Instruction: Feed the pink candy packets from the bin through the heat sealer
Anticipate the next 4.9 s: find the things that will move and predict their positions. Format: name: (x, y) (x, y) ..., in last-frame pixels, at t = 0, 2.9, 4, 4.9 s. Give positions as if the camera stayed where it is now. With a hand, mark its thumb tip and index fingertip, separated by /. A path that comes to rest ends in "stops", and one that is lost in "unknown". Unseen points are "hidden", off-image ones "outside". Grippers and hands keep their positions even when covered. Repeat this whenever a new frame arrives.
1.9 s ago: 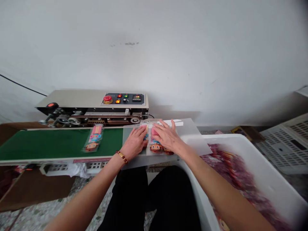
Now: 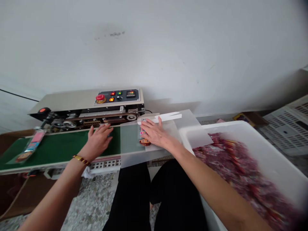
pink candy packet: hidden (189, 161) (144, 137) (75, 142)
pink candy packet: hidden hidden (156, 137) (140, 135)
left hand: (113, 135)/(117, 129) (187, 159)/(186, 133) (145, 133)/(148, 125) (141, 133)/(144, 125)
right hand: (142, 133)/(139, 129) (188, 150)/(187, 142) (158, 130)/(155, 122) (154, 131)/(150, 127)

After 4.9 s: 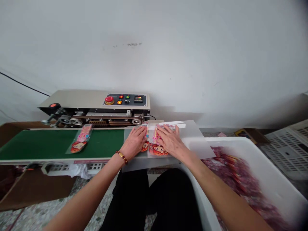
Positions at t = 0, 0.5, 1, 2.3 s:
pink candy packet: (144, 140) (103, 139) (103, 139) hidden
pink candy packet: (158, 142) (149, 141) (135, 139) (28, 133)
pink candy packet: hidden (162, 144) (149, 140) (83, 139)
pink candy packet: hidden hidden (162, 145) (145, 140)
pink candy packet: hidden hidden (172, 134) (165, 141)
left hand: (145, 138)/(148, 130) (145, 138)/(149, 131) (134, 138)/(136, 131) (146, 138)/(148, 130)
right hand: (158, 137)/(154, 132) (153, 134)/(148, 128) (150, 137)/(147, 131) (166, 137)/(163, 131)

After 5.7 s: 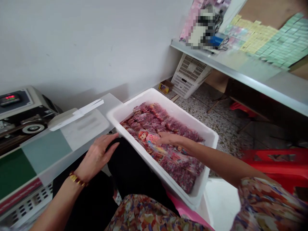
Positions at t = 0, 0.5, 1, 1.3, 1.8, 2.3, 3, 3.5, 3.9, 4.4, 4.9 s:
pink candy packet: hidden hidden hidden hidden (63, 135) (7, 159) outside outside hidden hidden hidden
pink candy packet: (155, 144) (114, 128) (82, 125) (83, 123) (70, 129) (60, 137) (3, 160) outside outside hidden hidden
pink candy packet: hidden hidden hidden hidden hidden (78, 130) (60, 137) (39, 150) outside outside hidden
pink candy packet: hidden hidden hidden hidden hidden hidden (79, 131) (70, 132) (58, 137) (7, 157) outside
pink candy packet: hidden hidden hidden hidden hidden hidden hidden hidden hidden (84, 116) (90, 123)
left hand: (119, 144)/(120, 135) (122, 132)/(124, 118) (85, 120)/(84, 121) (75, 130)/(74, 123) (70, 134)/(71, 125) (31, 153)/(36, 144) (31, 152)/(37, 143) (41, 150)/(41, 140) (66, 136)/(68, 127) (32, 150)/(39, 141) (59, 143)/(59, 132)
right hand: (155, 143)/(156, 140) (124, 128)/(119, 119) (83, 118)/(87, 112) (80, 117)/(89, 110) (80, 122)/(76, 118) (64, 132)/(66, 129) (64, 134)/(58, 132) (78, 128)/(72, 125) (72, 127)/(66, 126) (68, 132)/(56, 132) (81, 124)/(76, 121)

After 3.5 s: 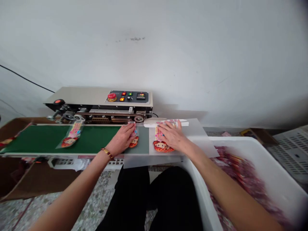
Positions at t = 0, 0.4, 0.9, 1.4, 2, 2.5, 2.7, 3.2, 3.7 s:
pink candy packet: (133, 136) (95, 134) (95, 134) hidden hidden hidden hidden hidden hidden
pink candy packet: (159, 139) (151, 138) (120, 128) (72, 135) (72, 135) hidden hidden hidden hidden
pink candy packet: hidden hidden (145, 137) (143, 139) (145, 141) (145, 141) (145, 138) (109, 135) (109, 135)
pink candy packet: hidden hidden (156, 139) (157, 137) (159, 138) (159, 137) (159, 137) (147, 135) (127, 135)
pink candy packet: hidden hidden (172, 129) (171, 138) (172, 133) (172, 138) (171, 138) (175, 132) (160, 135)
left hand: (132, 135)/(136, 127) (150, 137)/(154, 129) (130, 133)/(135, 128) (143, 138)/(147, 129) (147, 142)/(151, 132) (147, 141)/(150, 132) (146, 137)/(149, 128) (139, 135)/(143, 130) (127, 136)/(130, 129)
right hand: (160, 135)/(155, 129) (157, 133)/(153, 128) (153, 134)/(145, 128) (164, 134)/(160, 128) (150, 125)/(145, 128) (159, 125)/(153, 123) (164, 130)/(158, 129) (151, 131)/(144, 127) (161, 132)/(158, 128)

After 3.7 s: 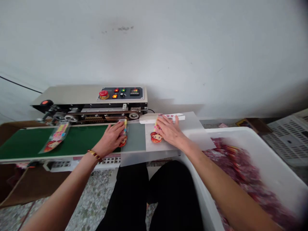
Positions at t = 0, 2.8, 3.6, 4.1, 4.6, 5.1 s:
pink candy packet: hidden outside outside outside (179, 146) (166, 137)
left hand: (123, 135)/(126, 127) (155, 179)/(165, 167) (219, 212)/(221, 192) (239, 215)/(245, 180) (176, 141)/(167, 134) (153, 137)/(156, 129)
right hand: (158, 128)/(154, 124) outside unknown

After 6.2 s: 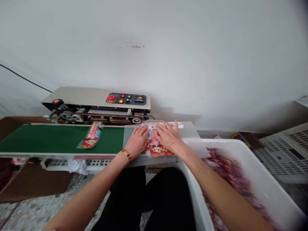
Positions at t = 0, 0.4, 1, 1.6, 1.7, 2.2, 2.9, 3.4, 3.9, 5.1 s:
pink candy packet: (146, 141) (118, 130) (61, 135) hidden hidden hidden hidden hidden hidden hidden
pink candy packet: (156, 143) (150, 139) (131, 137) (72, 134) (72, 134) (72, 134) hidden hidden hidden hidden
pink candy packet: hidden (161, 142) (155, 139) (150, 139) (147, 138) (112, 129) (48, 133) hidden hidden hidden
pink candy packet: hidden hidden hidden hidden hidden (151, 141) (146, 140) (147, 141) (143, 138) (39, 134)
pink candy packet: hidden hidden hidden hidden hidden (171, 134) (165, 139) (166, 141) (167, 139) (148, 138)
left hand: (148, 139)/(150, 130) (130, 135)/(133, 130) (132, 137)/(134, 129) (147, 139)/(149, 131) (146, 139)/(147, 131) (124, 135)/(128, 131) (146, 141)/(150, 133) (147, 142)/(150, 133) (143, 137)/(146, 129) (149, 141)/(152, 130)
right hand: (156, 134)/(154, 129) (151, 134)/(149, 130) (155, 137)/(153, 130) (152, 133)/(148, 130) (157, 134)/(154, 130) (147, 135)/(145, 130) (160, 132)/(156, 130) (155, 127)/(149, 129) (168, 130)/(163, 130) (154, 125)/(150, 125)

